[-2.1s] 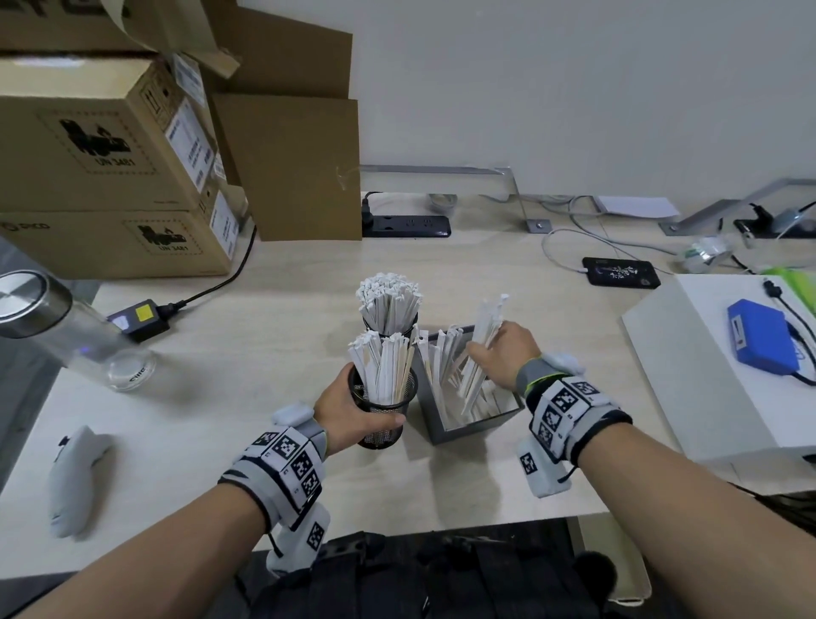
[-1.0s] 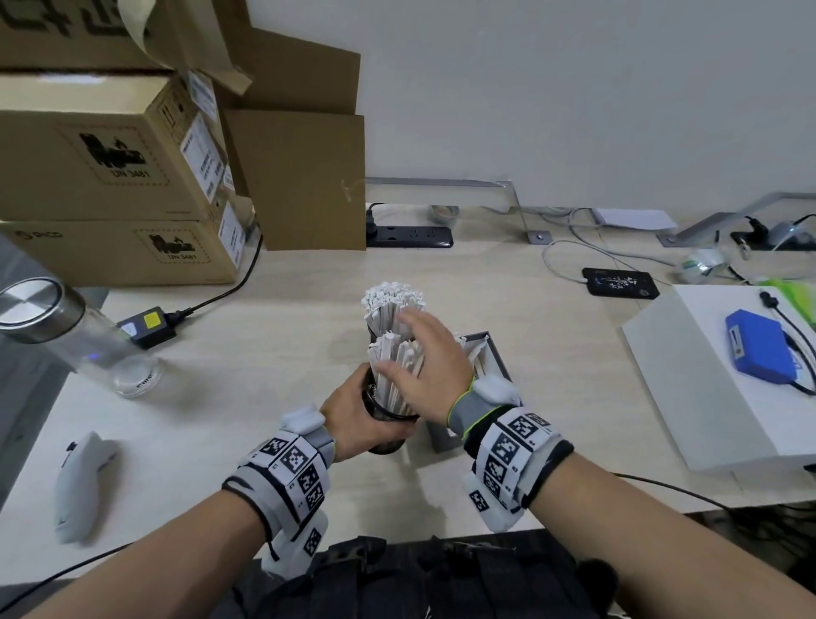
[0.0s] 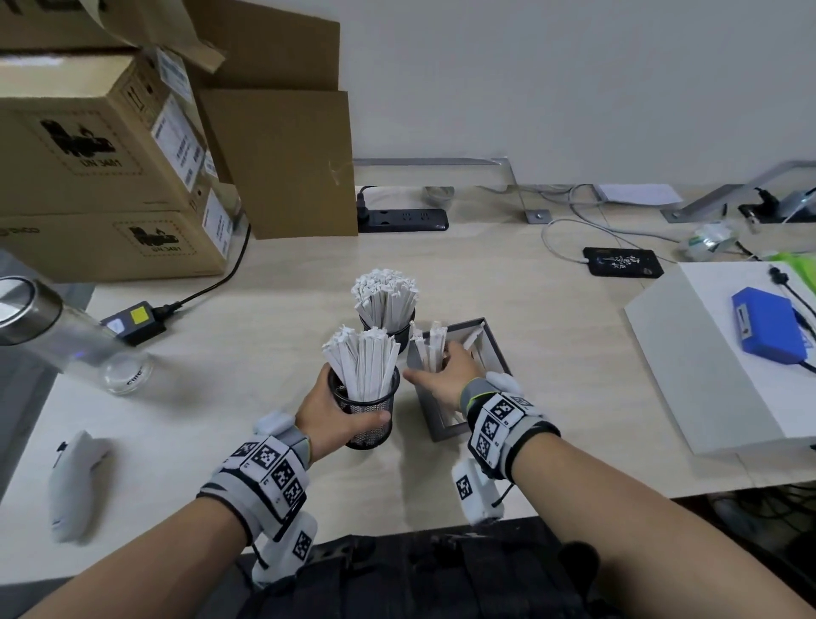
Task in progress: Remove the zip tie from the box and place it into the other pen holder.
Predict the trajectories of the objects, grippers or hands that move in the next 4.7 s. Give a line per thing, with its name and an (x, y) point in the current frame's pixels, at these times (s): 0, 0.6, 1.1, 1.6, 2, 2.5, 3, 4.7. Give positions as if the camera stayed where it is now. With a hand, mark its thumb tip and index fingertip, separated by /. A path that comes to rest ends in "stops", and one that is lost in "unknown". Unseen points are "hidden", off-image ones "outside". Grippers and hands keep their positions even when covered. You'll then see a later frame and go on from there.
black mesh pen holder: (365, 407) (372, 407) (382, 408) (382, 401) (390, 409) (375, 407) (362, 415) (351, 416)
bunch of white zip ties: (433, 357) (463, 358) (462, 304) (392, 350) (386, 361) (377, 354) hidden hidden
few white zip ties: hidden hidden hidden hidden hidden hidden (446, 386) (455, 352)
left hand: (389, 418)/(357, 360) (393, 417)/(363, 361) (408, 419)/(378, 363) (410, 411)/(381, 353) (410, 429)/(393, 361) (406, 412)/(372, 362) (391, 412)/(358, 363) (377, 412)/(350, 374)
right hand: (401, 371)/(435, 354) (435, 332)/(455, 357) (458, 251)/(463, 276) (367, 339)/(402, 288) (378, 310)/(383, 309) (360, 338)/(383, 298) (433, 335)/(444, 329) (447, 388)/(453, 383)

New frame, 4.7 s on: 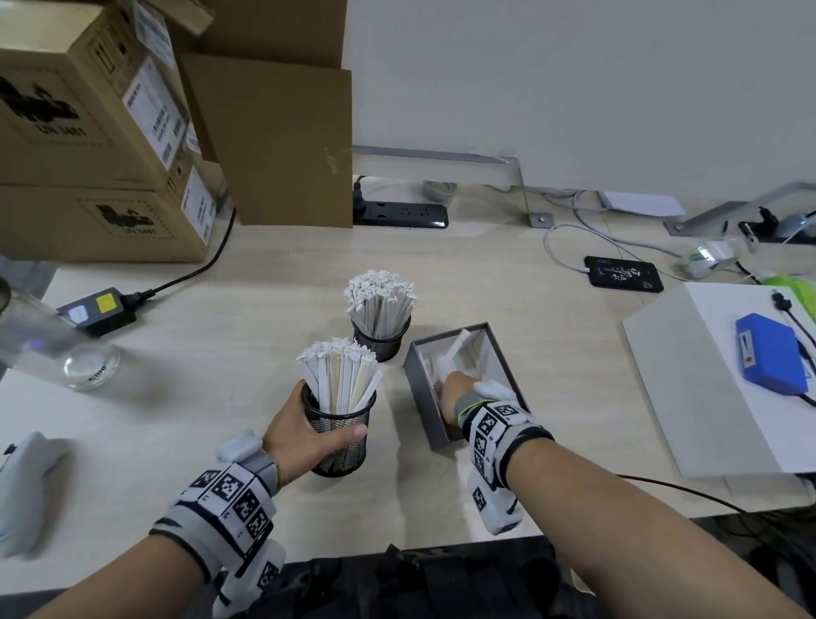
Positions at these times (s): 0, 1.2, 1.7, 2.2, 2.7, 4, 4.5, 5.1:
black mesh pen holder: (338, 433) (365, 423) (363, 418) (361, 412) (358, 415) (354, 416) (357, 417) (348, 423)
few white zip ties: (450, 362) (458, 353) (421, 356) (381, 381) (368, 377) hidden hidden hidden
left hand: (366, 431)/(338, 385) (396, 428)/(363, 368) (395, 430)/(365, 369) (390, 432)/(360, 366) (392, 424)/(363, 365) (385, 426)/(345, 371) (391, 431)/(354, 371) (381, 436)/(345, 379)
right hand: (440, 399)/(445, 394) (442, 374)/(450, 377) (380, 375)/(401, 362) (417, 369)/(418, 360) (405, 356)/(367, 325) (429, 373)/(471, 343) (424, 381)/(466, 350) (405, 357)/(427, 402)

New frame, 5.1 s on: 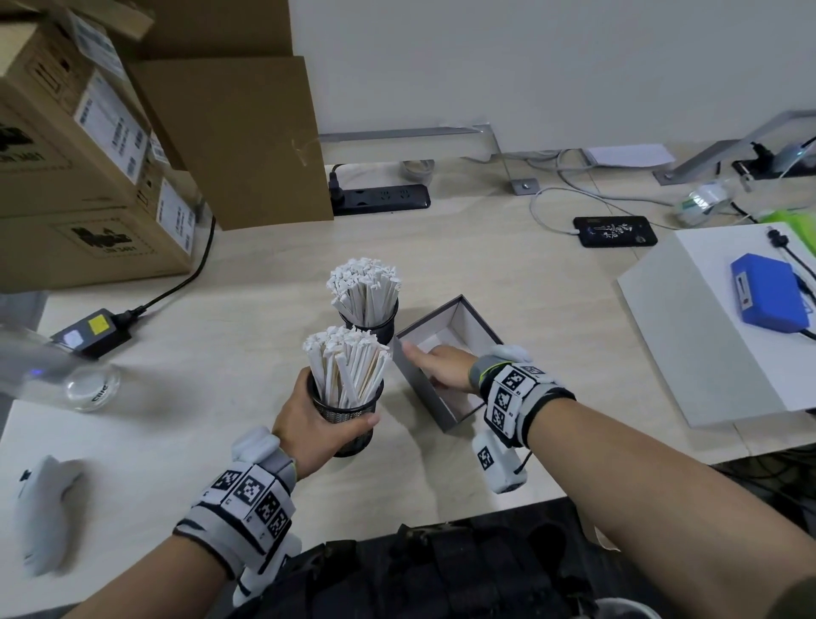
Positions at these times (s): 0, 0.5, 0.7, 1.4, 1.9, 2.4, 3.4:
black mesh pen holder: (344, 412) (343, 416) (348, 414) (348, 403) (294, 387) (271, 351) (277, 286)
black mesh pen holder: (371, 323) (371, 323) (371, 323) (358, 328) (349, 332) (365, 321) (342, 273)
single white zip tie: (425, 346) (425, 354) (417, 356) (363, 334) hidden hidden hidden
left hand: (377, 421)/(337, 370) (374, 422)/(335, 372) (379, 421)/(339, 371) (383, 402)/(344, 358) (321, 399)/(291, 362) (294, 360)/(264, 334) (300, 336)/(276, 331)
right hand: (394, 341)/(424, 383) (405, 402)/(418, 390) (394, 376)/(429, 375) (325, 318)/(347, 318) (306, 355)/(325, 291) (347, 346)/(404, 288) (364, 295)/(387, 250)

